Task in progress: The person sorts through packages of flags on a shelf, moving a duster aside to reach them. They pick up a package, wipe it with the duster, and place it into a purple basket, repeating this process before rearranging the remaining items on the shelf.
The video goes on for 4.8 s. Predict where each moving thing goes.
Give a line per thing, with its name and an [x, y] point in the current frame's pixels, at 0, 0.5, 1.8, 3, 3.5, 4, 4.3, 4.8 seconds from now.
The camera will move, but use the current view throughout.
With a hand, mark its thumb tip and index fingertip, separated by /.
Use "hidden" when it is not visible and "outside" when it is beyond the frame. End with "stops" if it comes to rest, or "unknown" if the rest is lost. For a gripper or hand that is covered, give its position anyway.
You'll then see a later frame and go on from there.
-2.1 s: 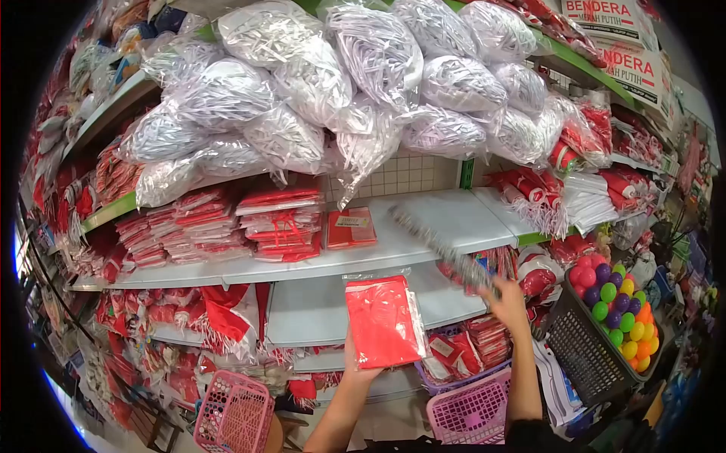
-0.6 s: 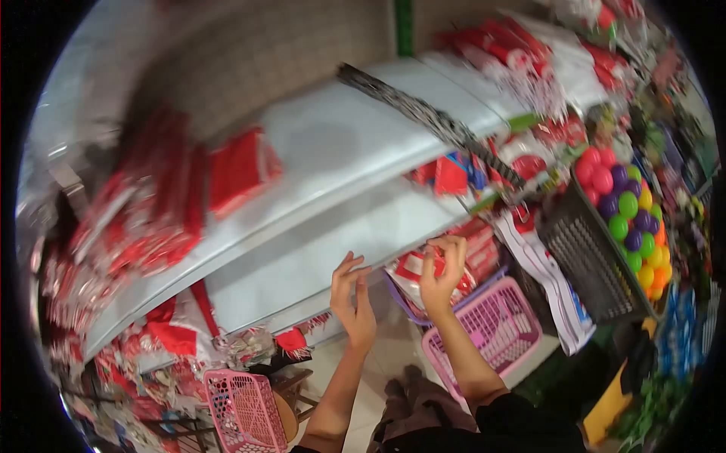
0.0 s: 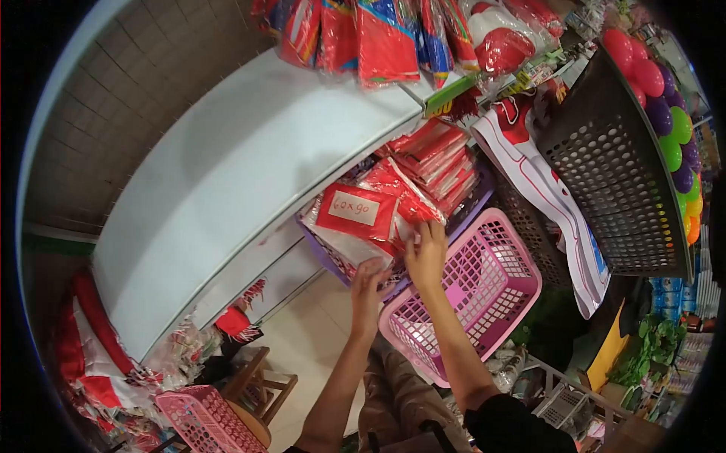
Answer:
left hand: [380, 272]/[379, 260] [369, 249]/[356, 242] unknown
right hand: [413, 237]/[418, 225] [381, 244]/[387, 219] unknown

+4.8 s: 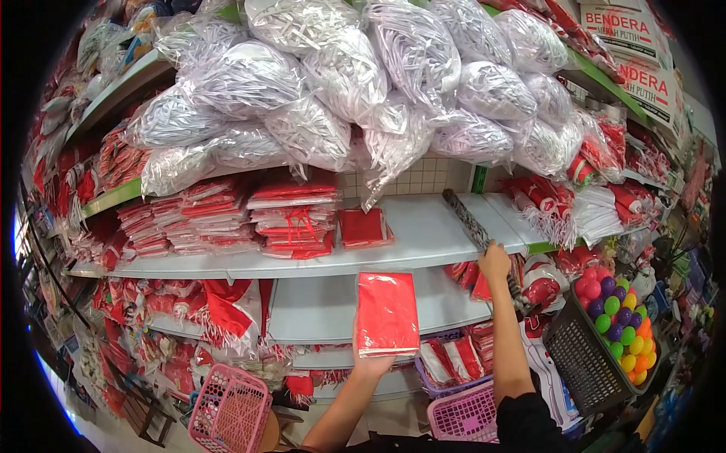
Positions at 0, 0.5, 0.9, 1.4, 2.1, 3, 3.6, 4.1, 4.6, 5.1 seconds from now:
black and grey fluffy duster: [482, 240] [472, 233] [472, 233] [472, 233] [472, 233] [472, 233] [472, 233] [475, 238] [433, 333] [427, 378]
red flag packet labelled 60x90: [386, 314] [383, 256] [362, 223] [362, 226] hidden hidden [361, 227] stops
red and white flag packet: [463, 358] [463, 358] [463, 358] [463, 358] [463, 358] [449, 363] [409, 339] [378, 341] [380, 328] [382, 328]
left hand: [359, 313]/[378, 302] [359, 253]/[374, 241] [380, 245]/[361, 223] [374, 256]/[364, 234] [442, 370]/[443, 364] [444, 364]/[443, 355] [391, 338]/[419, 325] [366, 340]/[390, 317] [369, 324]/[389, 313] [364, 329]/[396, 310]
right hand: [484, 254]/[492, 248] [403, 266]/[403, 253] [384, 228]/[388, 220] [383, 226]/[392, 226] [460, 377]/[464, 370] [461, 371]/[468, 368] [434, 356]/[446, 341] [473, 248]/[485, 241] [490, 367]/[489, 355] [502, 383]/[503, 372]

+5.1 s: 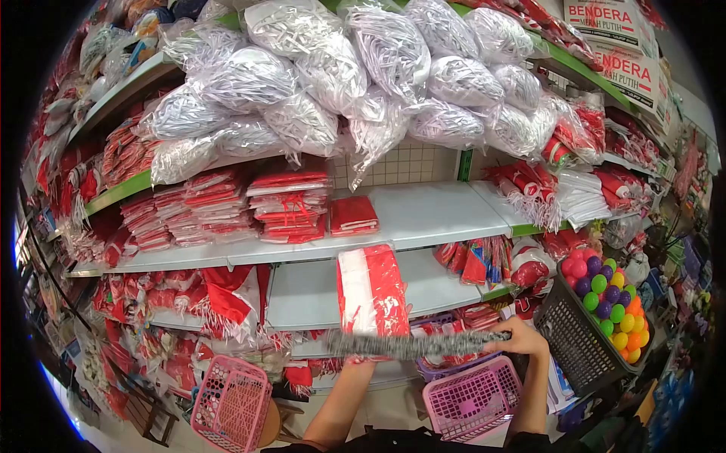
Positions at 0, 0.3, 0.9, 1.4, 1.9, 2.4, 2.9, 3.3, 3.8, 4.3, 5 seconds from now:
black and grey fluffy duster: [414, 344] [417, 318] [426, 251] [389, 262] [382, 347] [388, 351] [469, 212] [462, 214] stops
red and white flag packet: [372, 301] [371, 301] [393, 310] [383, 316] hidden hidden hidden [369, 244] [354, 212] stops
left hand: [354, 298]/[383, 282] [354, 292]/[382, 277] [385, 301]/[367, 293] [349, 307]/[379, 295] unknown
right hand: [487, 349]/[488, 340] [479, 330]/[484, 323] [419, 318]/[422, 319] [409, 322]/[422, 308] [454, 344]/[459, 338] [458, 345]/[464, 337] [474, 237]/[487, 227] [412, 255]/[410, 231] [366, 223]/[365, 213] [459, 320]/[462, 313] [454, 359]/[457, 354]

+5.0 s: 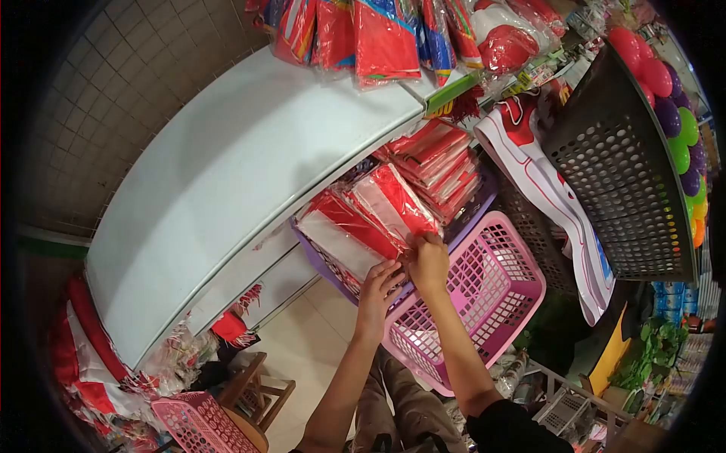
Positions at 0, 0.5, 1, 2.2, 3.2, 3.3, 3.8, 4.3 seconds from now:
red and pinkish-white flag packet: [396, 206] [363, 273] hidden hidden hidden hidden hidden hidden
left hand: [381, 271]/[392, 260] [364, 311]/[377, 304] unknown
right hand: [409, 256]/[412, 245] [419, 323]/[439, 297] unknown

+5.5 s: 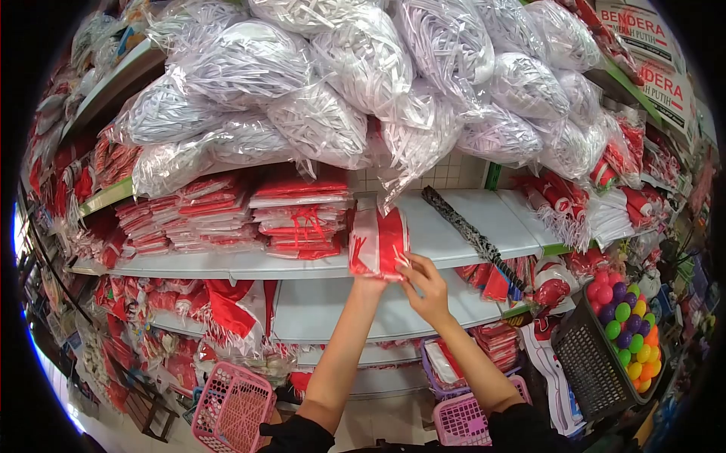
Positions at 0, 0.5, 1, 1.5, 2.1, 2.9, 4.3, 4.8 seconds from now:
black and grey fluffy duster: [476, 239] [476, 239] [476, 239] [476, 239] [476, 239] [476, 239] [418, 355] [466, 281]
red and pinkish-white flag packet: [379, 241] [374, 222] stops
red and white flag packet: hidden hidden hidden [470, 352] [450, 354] [421, 324] [409, 322] [428, 333]
left hand: [363, 232]/[385, 223] [360, 246]/[379, 240] [425, 303]/[434, 300] [455, 366]/[459, 369] [453, 359]/[454, 359] [410, 319]/[451, 307] [389, 325]/[434, 311] [397, 331]/[394, 309]
right hand: [403, 281]/[401, 267] [396, 235]/[394, 227] [465, 313]/[466, 312] [468, 373]/[475, 365] [456, 377]/[459, 372] [481, 300]/[484, 314] [490, 368]/[495, 360] [449, 351]/[456, 332]

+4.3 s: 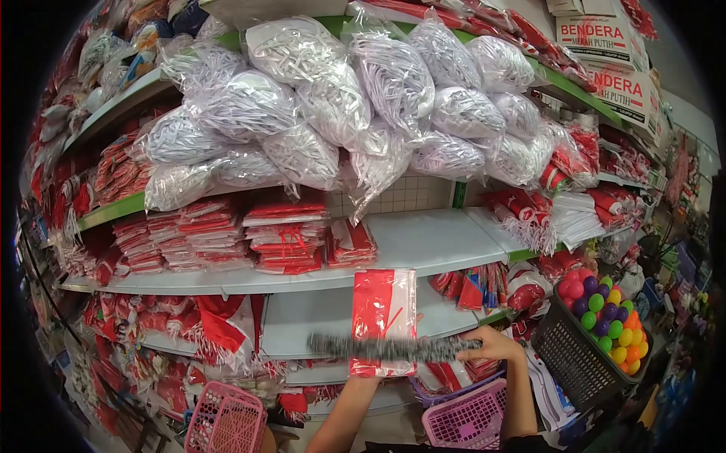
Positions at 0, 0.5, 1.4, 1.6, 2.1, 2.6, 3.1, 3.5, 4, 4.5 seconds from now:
black and grey fluffy duster: [394, 349] [429, 279] [400, 351] [413, 315] [461, 256] [443, 244] stops
red and white flag packet: [383, 320] [401, 330] [376, 323] [380, 328] [376, 327] [372, 291] [355, 241] [350, 245] stops
left hand: [364, 317]/[403, 305] [373, 325]/[369, 310] [363, 329]/[381, 318] [360, 330]/[380, 320] [360, 326]/[379, 315] [351, 288]/[368, 275] [339, 260]/[358, 252] [353, 271]/[366, 267] [431, 362]/[439, 365] [436, 370]/[442, 372]
right hand: [460, 354]/[465, 348] [419, 339]/[425, 324] [463, 362]/[467, 349] [469, 353]/[471, 342] [486, 289]/[496, 285] [427, 267]/[429, 256] [374, 255]/[376, 250] [383, 259]/[385, 247] [454, 370]/[458, 365] [453, 381]/[457, 378]

